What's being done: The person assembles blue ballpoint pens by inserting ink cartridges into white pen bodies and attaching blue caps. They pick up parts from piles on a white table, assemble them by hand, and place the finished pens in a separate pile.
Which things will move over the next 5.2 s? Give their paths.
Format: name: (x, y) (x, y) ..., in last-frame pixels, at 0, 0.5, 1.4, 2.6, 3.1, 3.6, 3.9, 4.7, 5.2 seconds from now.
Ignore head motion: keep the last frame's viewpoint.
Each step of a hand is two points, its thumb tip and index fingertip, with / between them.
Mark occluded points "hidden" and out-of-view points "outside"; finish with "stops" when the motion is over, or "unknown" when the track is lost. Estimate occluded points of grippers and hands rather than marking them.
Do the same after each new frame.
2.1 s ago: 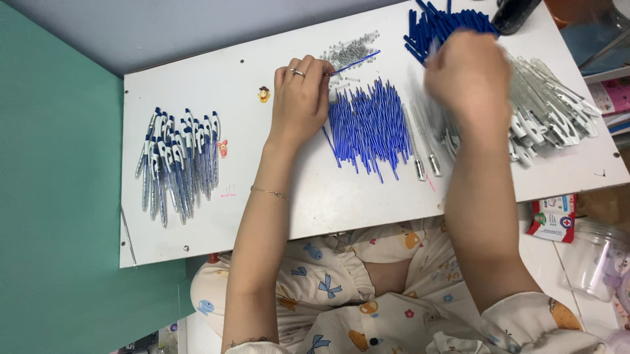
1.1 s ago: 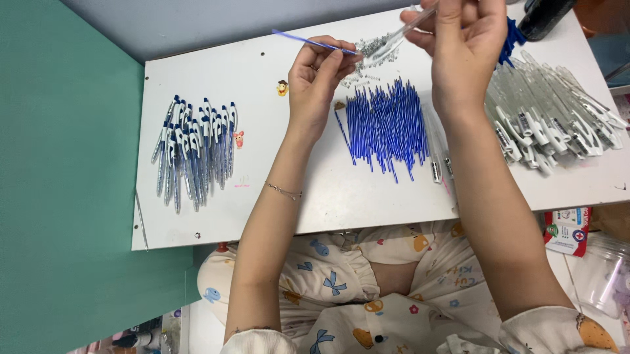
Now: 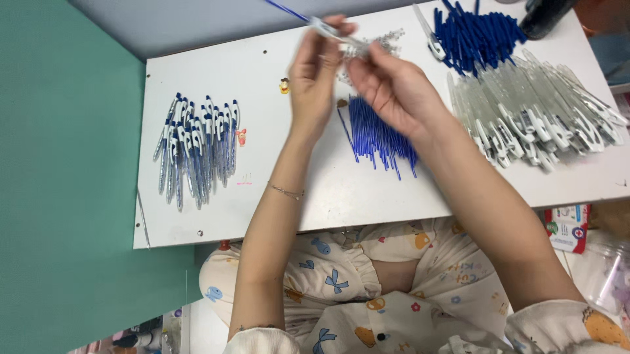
thin blue ink refill: (298, 16) (334, 10) hidden hidden hidden hidden hidden hidden hidden
clear pen barrel with white clip: (345, 39) (341, 48) (339, 58) (352, 57) (352, 56) (356, 57) (357, 59) (362, 64) (364, 69)
dark blue pen plunger cap: hidden hidden hidden (383, 4) (368, 17) (352, 25) (356, 23) (352, 2) hidden
left hand: (337, 39)/(340, 20) (341, 36)/outside (337, 36)/(344, 19) (351, 44)/(366, 25) (349, 48)/(363, 25) (350, 48)/(361, 21) (354, 48)/(364, 15) (356, 47)/(364, 16) (356, 49)/(360, 19)
right hand: (374, 44)/(366, 51) (437, 42)/(447, 34) (449, 51)/(457, 51) outside outside/(373, 11) outside/(371, 21) (356, 5)/(368, 12) (352, 8)/(365, 9) (346, 13)/(350, 12)

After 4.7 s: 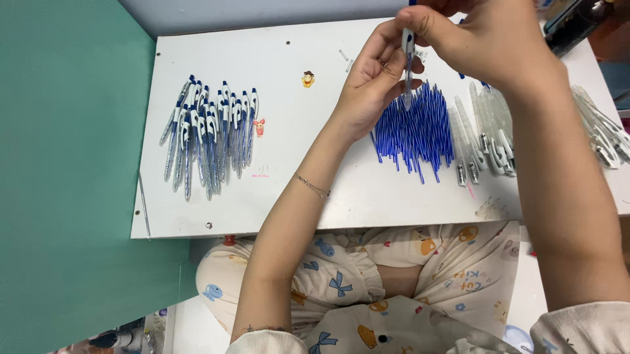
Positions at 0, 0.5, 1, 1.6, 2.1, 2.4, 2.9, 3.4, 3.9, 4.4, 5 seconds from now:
clear pen barrel with white clip: (408, 67) (410, 72) (373, 28) (274, 130) (218, 188) stops
dark blue pen plunger cap: (411, 5) hidden hidden hidden hidden hidden hidden hidden (229, 149) stops
left hand: (404, 50)/(413, 20) (403, 52)/(408, 23) (374, 23)/outside (253, 139)/(243, 107) (290, 181)/(271, 163) (283, 177)/(271, 160) (273, 158)/(261, 148) (358, 120)/(362, 114) (372, 72)/(377, 70) (355, 88)/(362, 82) (362, 94)/(363, 91)
right hand: (405, 11)/(417, 14) (397, 15)/(402, 15) (423, 12)/(423, 10) (391, 67)/(390, 56) (384, 82)/(381, 74) (381, 92)/(380, 84) (380, 96)/(381, 89) (412, 90)/(410, 86) (397, 164)/(391, 138) (403, 141)/(400, 134) (412, 132)/(412, 135)

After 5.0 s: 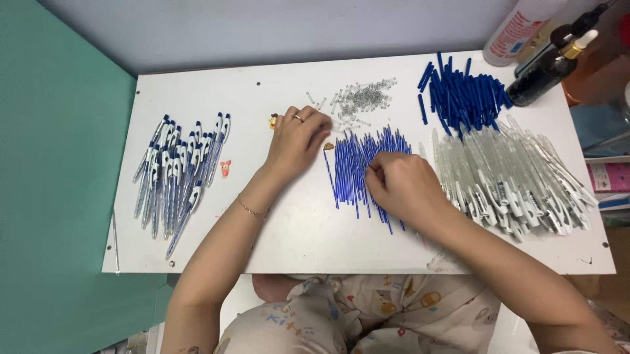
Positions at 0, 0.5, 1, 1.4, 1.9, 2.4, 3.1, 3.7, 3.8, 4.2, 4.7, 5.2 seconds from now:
thin blue ink refill: (368, 165) (359, 146) (356, 142) (360, 145) (475, 69) (511, 102) hidden hidden hidden hidden hidden hidden
clear pen barrel with white clip: hidden hidden hidden hidden hidden (443, 190) (406, 223) (362, 249) (361, 248) (351, 238) (335, 234) (357, 169)
dark blue pen plunger cap: hidden hidden hidden hidden hidden hidden hidden hidden hidden (385, 121) (342, 196) (382, 133)
left hand: (328, 132)/(329, 129) (328, 128)/(328, 130) (332, 127)/(331, 131) (345, 141)/(348, 132) (419, 218)/(426, 222) (443, 193)/(452, 188) (402, 231)/(411, 216) (357, 257)/(365, 243) (356, 257)/(365, 242) (357, 255)/(355, 231) (340, 249)/(335, 220) (361, 183)/(365, 157)
right hand: (371, 174)/(373, 175) (372, 155)/(370, 150) (369, 152)/(367, 148) (373, 149)/(369, 146) (480, 87)/(478, 87) (532, 108)/(524, 109) (433, 212)/(447, 223) (428, 105)/(427, 108) (433, 108)/(423, 109) (386, 135)/(377, 118) (342, 215)/(336, 163) (382, 144)/(385, 106)

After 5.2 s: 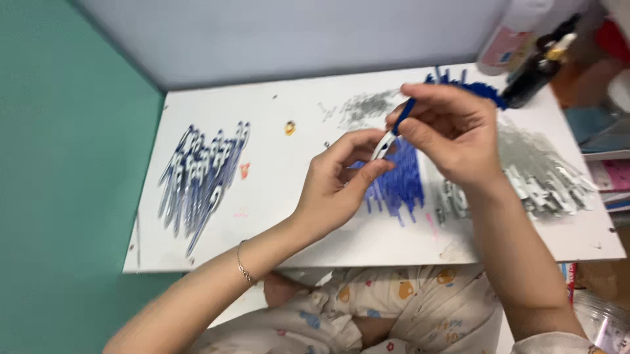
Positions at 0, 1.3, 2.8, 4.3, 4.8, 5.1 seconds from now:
clear pen barrel with white clip: (381, 149) (394, 147) (403, 148) (404, 147) (404, 156) (400, 154)
dark blue pen plunger cap: (403, 116) (397, 125) (407, 129) (410, 124) (406, 121) (419, 113)
left hand: (385, 163)/(388, 139) (398, 160)/(388, 148) (410, 160)/(398, 150) (410, 156)/(401, 143) (408, 165)/(397, 141) (400, 159)/(403, 136)
right hand: (403, 127)/(404, 91) (400, 129)/(395, 111) (408, 132)/(406, 114) (407, 128)/(411, 113) (402, 134)/(401, 112) (413, 123)/(418, 104)

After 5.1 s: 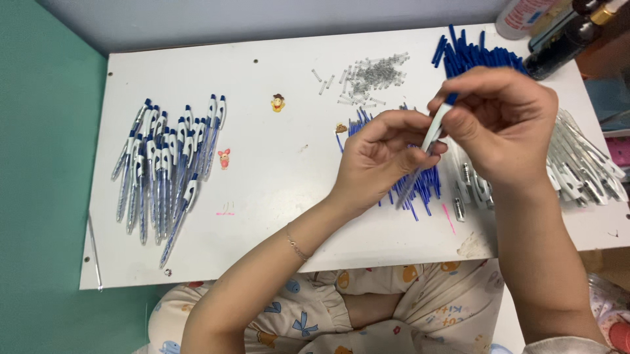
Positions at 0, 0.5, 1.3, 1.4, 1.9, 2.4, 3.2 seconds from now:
clear pen barrel with white clip: (423, 150) (429, 145) (384, 85) (281, 48) hidden hidden hidden
dark blue pen plunger cap: (451, 99) (465, 88) (411, 47) hidden hidden hidden hidden
thin blue ink refill: hidden hidden hidden hidden (381, 158) (409, 106) (394, 119)
left hand: (424, 157)/(426, 127) (425, 161)/(436, 121) (349, 115)/(379, 74) (280, 102)/(280, 48) (192, 150)/(185, 139) (304, 107)/(311, 88) (329, 110)/(347, 107)
right hand: (443, 112)/(447, 87) (470, 85)/(462, 79) (435, 82)/(459, 36) (412, 105)/(420, 93) (383, 169)/(394, 166) (425, 129)/(425, 134) (426, 125)/(421, 125)

